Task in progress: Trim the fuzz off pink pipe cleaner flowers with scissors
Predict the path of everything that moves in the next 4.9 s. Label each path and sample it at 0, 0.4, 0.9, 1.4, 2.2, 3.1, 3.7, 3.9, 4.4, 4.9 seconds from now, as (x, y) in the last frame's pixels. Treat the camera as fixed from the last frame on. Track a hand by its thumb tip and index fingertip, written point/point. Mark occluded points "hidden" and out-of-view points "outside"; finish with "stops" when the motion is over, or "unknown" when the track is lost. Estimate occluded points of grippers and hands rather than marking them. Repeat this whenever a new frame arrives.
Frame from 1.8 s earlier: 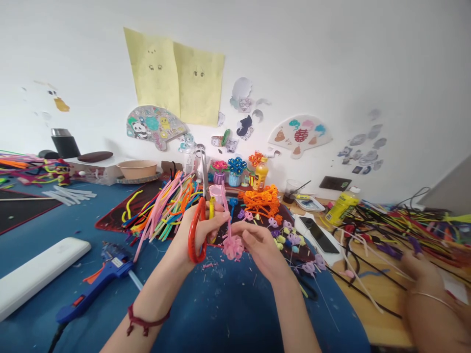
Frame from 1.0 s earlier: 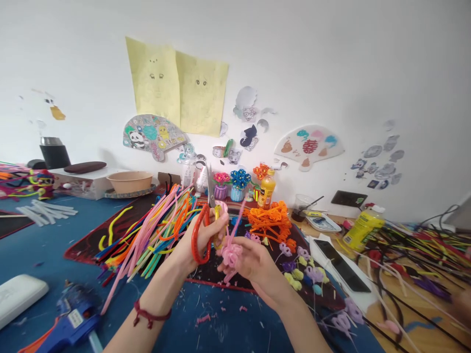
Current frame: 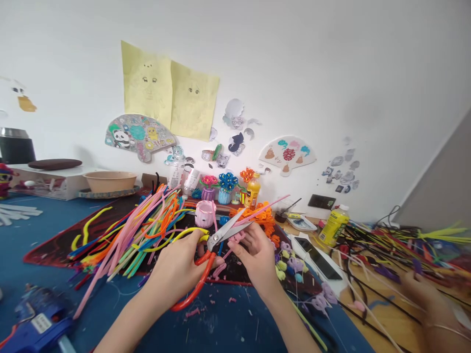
left hand: (218, 256)/(206, 249) (214, 254)/(206, 249) (213, 254)/(206, 252) (213, 255)/(204, 250) (212, 253)/(204, 254) (211, 254)/(203, 251) (211, 253)/(204, 255) (211, 253)/(204, 250) (212, 254)/(203, 256) (214, 253)/(202, 258)
right hand: (229, 242)/(234, 228) (228, 243)/(232, 230) (228, 243)/(233, 228) (226, 246)/(229, 231) (225, 248)/(228, 234) (225, 248)/(226, 235) (224, 249)/(222, 237) (225, 249)/(222, 238) (228, 246)/(227, 239) (227, 247)/(227, 240)

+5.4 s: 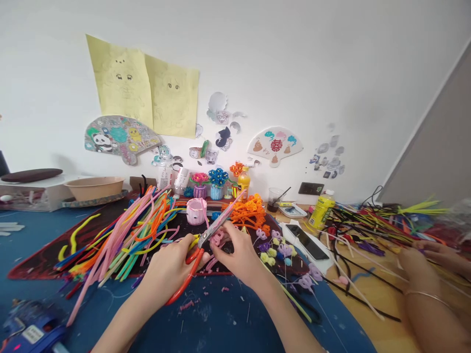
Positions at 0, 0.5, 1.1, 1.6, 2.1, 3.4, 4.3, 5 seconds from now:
scissors with red and yellow handles: (199, 244) (200, 244) (202, 248) (203, 249) (204, 250) stops
pink pipe cleaner flower with stem: (218, 236) (218, 237) (219, 241) (218, 244) (216, 248) (218, 247) stops
left hand: (201, 252)/(191, 257) (201, 252)/(193, 256) (205, 259)/(196, 262) (205, 258)/(199, 262) (206, 259)/(199, 261) (206, 257)/(198, 264) (206, 260)/(199, 262) (209, 262)/(199, 265)
right hand: (214, 245)/(213, 237) (214, 244)/(212, 235) (227, 232)/(222, 234) (224, 235)/(219, 238) (223, 239)/(217, 240) (226, 236)/(220, 239) (226, 235)/(221, 239) (228, 234)/(224, 239)

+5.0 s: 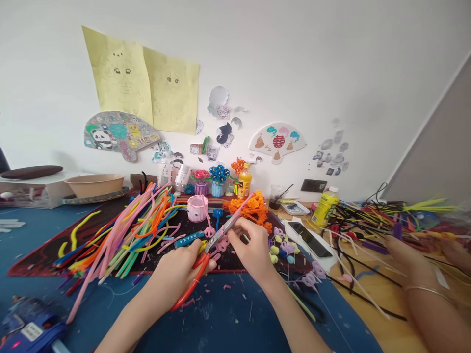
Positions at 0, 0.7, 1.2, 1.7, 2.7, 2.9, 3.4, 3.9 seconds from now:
pink pipe cleaner flower with stem: (222, 242) (220, 245) (220, 246) (219, 248) (219, 248) (220, 245) (222, 250) (225, 258)
left hand: (210, 260)/(200, 263) (213, 260)/(200, 266) (210, 259)/(198, 267) (211, 259)/(199, 266) (209, 258)/(198, 265) (208, 259)/(198, 263) (208, 258)/(200, 263) (212, 266)/(201, 278)

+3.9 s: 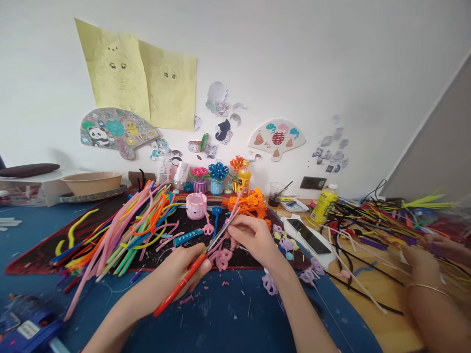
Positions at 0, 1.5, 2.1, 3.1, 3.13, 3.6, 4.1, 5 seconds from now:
pink pipe cleaner flower with stem: (222, 255) (215, 248) (214, 253) (217, 248) stops
left hand: (210, 263)/(199, 275) (209, 258)/(201, 258) (205, 256)/(198, 263) (207, 260)/(195, 265) stops
right hand: (227, 230)/(227, 234) (222, 233)/(222, 241) (222, 235)/(222, 244) (231, 233)/(227, 242) (231, 233)/(227, 241) (231, 232)/(228, 240) (231, 232)/(231, 242) (229, 234)/(231, 246)

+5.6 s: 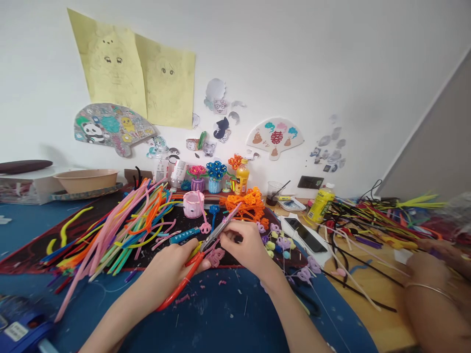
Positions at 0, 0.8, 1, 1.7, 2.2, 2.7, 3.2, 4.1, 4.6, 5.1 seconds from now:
scissors with red and yellow handles: (200, 251) (199, 249) (199, 250) (201, 250) (199, 249) (190, 251) (168, 264) (164, 262) (140, 278) hidden
pink pipe cleaner flower with stem: (216, 253) (215, 250) (215, 252) (214, 251) (215, 251) (216, 253) (228, 268) (232, 263) (234, 257) (227, 272)
left hand: (203, 257)/(192, 265) (206, 258)/(191, 266) (205, 258)/(194, 265) (202, 257)/(194, 262) (204, 258)/(194, 264) (198, 262)/(181, 268) (176, 272)/(162, 280) (161, 272)/(152, 274) (116, 295)/(137, 265) unknown
right hand: (223, 237)/(224, 247) (228, 225)/(226, 228) (227, 226)/(228, 229) (226, 229)/(224, 234) (226, 229)/(223, 235) (226, 227)/(226, 230) (221, 236)/(219, 242) (227, 229)/(228, 232) (233, 221)/(235, 225) (222, 233)/(223, 237)

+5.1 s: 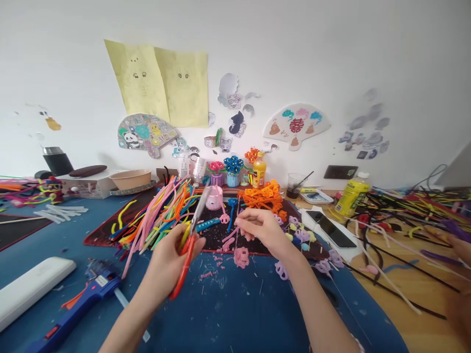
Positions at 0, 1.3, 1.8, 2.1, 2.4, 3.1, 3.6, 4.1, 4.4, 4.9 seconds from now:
scissors with red and yellow handles: hidden (162, 200) (192, 211) (200, 212) (202, 206) (211, 227) (213, 229) (214, 231) stops
pink pipe cleaner flower with stem: (241, 254) (238, 226) (268, 205) (277, 204) (295, 197) (297, 201) (298, 204) (298, 204) (300, 204) (303, 204)
right hand: (235, 221)/(237, 225) (233, 238)/(231, 207) (253, 208)/(257, 198) (259, 202)/(266, 205) (278, 194)/(281, 201) (278, 196)/(286, 204) (278, 199)/(282, 201) (278, 198)/(282, 201) (279, 199)/(284, 200) (282, 199)/(285, 200)

